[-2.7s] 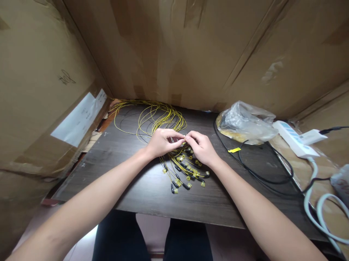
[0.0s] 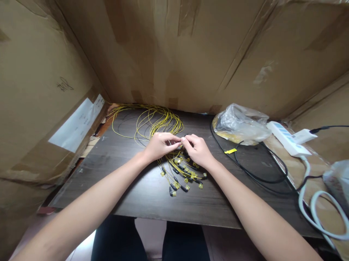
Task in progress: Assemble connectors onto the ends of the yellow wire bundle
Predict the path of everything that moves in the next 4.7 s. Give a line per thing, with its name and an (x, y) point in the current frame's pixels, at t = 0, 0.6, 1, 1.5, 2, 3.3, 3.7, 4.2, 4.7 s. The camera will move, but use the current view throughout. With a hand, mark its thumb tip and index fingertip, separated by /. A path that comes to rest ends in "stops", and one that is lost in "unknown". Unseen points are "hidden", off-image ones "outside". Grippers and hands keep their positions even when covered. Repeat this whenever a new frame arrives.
right hand: (182, 138)/(189, 148) (182, 140)/(183, 145) (182, 138)/(186, 148) (182, 138)/(186, 147) (182, 138)/(186, 147) (183, 140)/(184, 145) stops

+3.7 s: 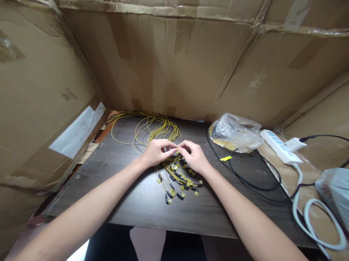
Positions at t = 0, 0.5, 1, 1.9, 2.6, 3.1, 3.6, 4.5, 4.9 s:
right hand: (179, 148)/(178, 152) (179, 148)/(180, 153) (178, 148)/(179, 153) (179, 147)/(180, 153) (185, 139)/(184, 145) unknown

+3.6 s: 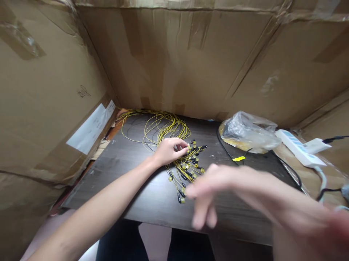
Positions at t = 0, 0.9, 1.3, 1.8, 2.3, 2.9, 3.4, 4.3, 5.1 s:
left hand: (188, 150)/(189, 149) (188, 148)/(189, 145) (187, 147)/(189, 146) (189, 148)/(189, 146) (188, 147)/(189, 146) (188, 147)/(189, 147) (189, 147)/(189, 146) (188, 148)/(189, 147) (184, 145)/(188, 138)
right hand: (207, 169)/(201, 175) (191, 145)/(190, 149) (190, 142)/(193, 153) (191, 145)/(191, 150) (191, 144)/(191, 149) (190, 144)/(191, 149) (190, 144)/(191, 149) (190, 142)/(193, 152) (196, 157)/(194, 159)

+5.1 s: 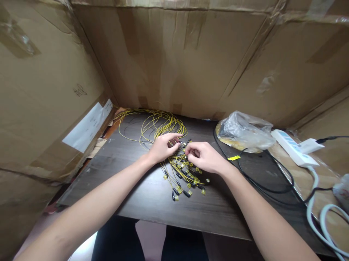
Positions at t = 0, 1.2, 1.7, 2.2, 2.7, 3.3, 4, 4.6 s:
right hand: (191, 156)/(188, 158) (184, 145)/(185, 145) (183, 145)/(183, 146) (185, 144)/(183, 142) (185, 144)/(183, 142) (183, 144)/(183, 145) (183, 145)/(184, 144) (181, 148)/(178, 146)

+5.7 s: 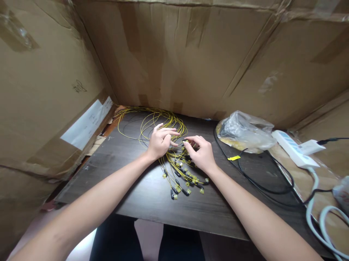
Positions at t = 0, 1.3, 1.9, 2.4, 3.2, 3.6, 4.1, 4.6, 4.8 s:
left hand: (169, 134)/(179, 139) (183, 142)/(186, 139) (179, 143)/(180, 142) (180, 143)/(181, 142) (180, 145)/(183, 143) (186, 153)/(188, 148) (184, 151)/(187, 148) (181, 149)/(187, 147) (180, 149)/(185, 148)
right hand: (186, 142)/(183, 141) (187, 144)/(184, 140) (196, 142)/(192, 138) (200, 140)/(193, 136) (194, 141)/(190, 141) (194, 143)/(190, 143) (207, 143)/(200, 141) (207, 148)/(203, 154) (206, 147)/(200, 151)

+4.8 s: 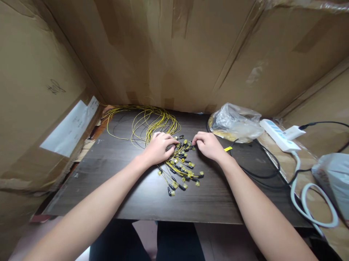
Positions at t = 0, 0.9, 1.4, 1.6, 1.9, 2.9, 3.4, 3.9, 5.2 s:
left hand: (174, 147)/(179, 144) (178, 148)/(183, 146) (178, 146)/(179, 145) (178, 153)/(178, 154) (184, 154)/(182, 153) (172, 141)/(179, 143) (176, 141)/(179, 131) (175, 139)/(178, 138) (173, 141)/(174, 139)
right hand: (199, 141)/(194, 146) (187, 142)/(183, 141) (189, 136)/(188, 135) (194, 131)/(192, 128) (209, 127)/(200, 128) (196, 142)/(192, 141) (183, 139)/(179, 139) (180, 143)/(178, 141) (178, 139)/(177, 138)

